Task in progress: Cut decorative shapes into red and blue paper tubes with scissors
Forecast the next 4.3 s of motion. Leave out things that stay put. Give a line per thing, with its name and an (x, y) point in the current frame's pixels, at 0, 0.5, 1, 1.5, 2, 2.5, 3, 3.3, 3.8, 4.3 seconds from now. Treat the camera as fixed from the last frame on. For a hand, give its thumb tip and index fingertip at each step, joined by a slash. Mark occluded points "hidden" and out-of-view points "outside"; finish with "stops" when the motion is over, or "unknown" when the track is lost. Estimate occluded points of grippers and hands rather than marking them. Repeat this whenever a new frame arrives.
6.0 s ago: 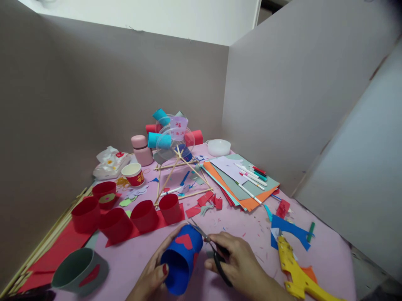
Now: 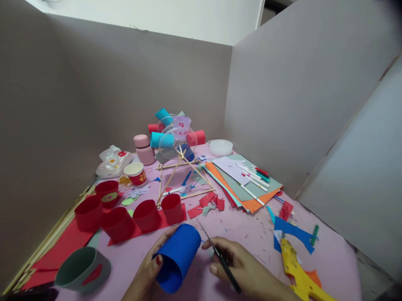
blue paper tube with red hearts: (178, 257) (184, 262) (185, 263) (187, 273) (191, 263) (188, 265) (192, 258) (196, 254) (180, 257) (182, 261)
black-handled scissors: (217, 253) (215, 250) (218, 246) (217, 242) (211, 257) (225, 242) (216, 261) (218, 258) (224, 246) (212, 255)
left hand: (158, 246)/(174, 230) (169, 264)/(179, 230) (177, 259)/(185, 232) (188, 262)/(188, 238) (190, 264)/(196, 267) (170, 243)/(170, 233) (181, 260)/(184, 247) (189, 270)/(177, 229) (176, 254)/(175, 225) (174, 256)/(179, 226)
right hand: (207, 271)/(202, 253) (211, 265)/(204, 241) (211, 259)/(207, 236) (218, 249)/(210, 228) (222, 254)/(201, 244) (213, 241)/(216, 224) (198, 299)/(205, 235) (200, 293)/(208, 234) (210, 256)/(211, 229) (201, 271)/(202, 248)

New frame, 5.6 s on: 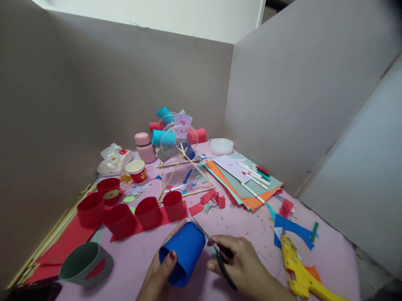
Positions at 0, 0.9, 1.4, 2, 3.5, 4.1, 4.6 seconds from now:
blue paper tube with red hearts: (183, 253) (187, 259) (186, 258) (185, 259) (181, 259) (177, 253) (188, 262)
left hand: (173, 244)/(173, 223) (185, 253)/(187, 223) (183, 251)/(185, 222) (183, 257)/(185, 222) (167, 247)/(182, 229) (164, 244)/(176, 223) (177, 263)/(190, 230)
right hand: (206, 268)/(211, 262) (208, 266)/(206, 250) (208, 262)/(212, 260) (210, 266)/(207, 255) (216, 272)/(202, 258) (206, 271)/(203, 250) (206, 273)/(203, 251)

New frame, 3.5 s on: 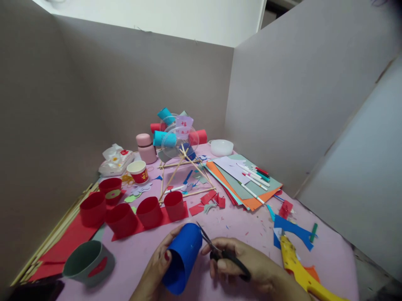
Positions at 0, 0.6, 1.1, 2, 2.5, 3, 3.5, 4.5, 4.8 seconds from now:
blue paper tube with red hearts: (182, 258) (179, 251) (189, 260) (188, 261) (186, 260) (192, 264) stops
black-handled scissors: (217, 252) (215, 248) (215, 252) (218, 249) (220, 243) (216, 248) stops
left hand: (169, 244)/(183, 228) (166, 242)/(177, 223) (178, 261)/(191, 229) (174, 257)/(187, 230) (176, 259)/(189, 229) (186, 271)/(191, 233) (188, 269)/(192, 232) (191, 273)/(191, 231) (187, 271)/(189, 231)
right hand: (216, 270)/(202, 257) (207, 270)/(203, 250) (207, 272)/(203, 250) (207, 270)/(208, 258) (212, 261)/(206, 238) (210, 266)/(204, 245) (212, 267)/(205, 245) (213, 268)/(205, 247) (210, 269)/(207, 249)

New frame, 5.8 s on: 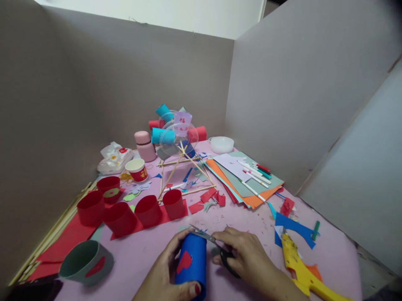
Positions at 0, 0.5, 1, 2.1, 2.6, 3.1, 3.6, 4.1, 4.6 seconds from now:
blue paper tube with red hearts: (192, 266) (193, 266) (193, 266) (187, 257) (185, 256) (184, 254) (184, 255) (184, 254) (199, 255)
black-handled scissors: (217, 245) (217, 244) (218, 244) (218, 241) (214, 245) (218, 242) (213, 244) (224, 237) (227, 244)
left hand: (197, 285)/(192, 232) (205, 287)/(196, 234) (203, 286)/(194, 235) (178, 259)/(188, 230) (171, 244)/(187, 224) (167, 242)/(183, 223) (168, 242)/(181, 221) (172, 239)/(181, 222) (191, 275)/(184, 222)
right hand: (217, 261)/(210, 248) (218, 261)/(207, 243) (218, 259)/(214, 255) (210, 256)/(207, 235) (206, 260)/(204, 243) (208, 256)/(206, 239) (204, 258)/(205, 246) (213, 245)/(211, 233) (212, 285)/(213, 231)

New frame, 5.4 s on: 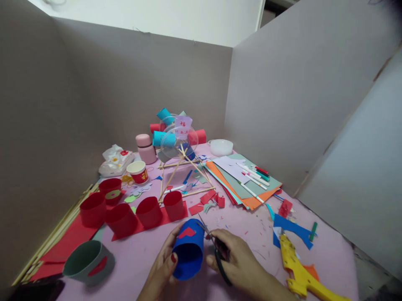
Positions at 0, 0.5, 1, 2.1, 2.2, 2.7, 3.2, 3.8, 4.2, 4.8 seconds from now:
blue paper tube with red hearts: (188, 249) (187, 250) (185, 249) (185, 251) (185, 250) (187, 256) (187, 256) (188, 258) stops
left hand: (175, 248)/(184, 225) (170, 241)/(183, 223) (171, 246)/(186, 222) (171, 243)/(185, 224) (171, 246)/(184, 224) (177, 251)/(189, 224) (175, 252)/(187, 225) (181, 257)/(189, 228) (179, 254)/(189, 228) (181, 260)/(189, 229)
right hand: (205, 261)/(205, 246) (206, 260)/(206, 248) (206, 258)/(204, 238) (209, 256)/(207, 246) (210, 256)/(207, 242) (211, 260)/(208, 248) (210, 261)/(210, 252) (213, 262)/(207, 245) stops

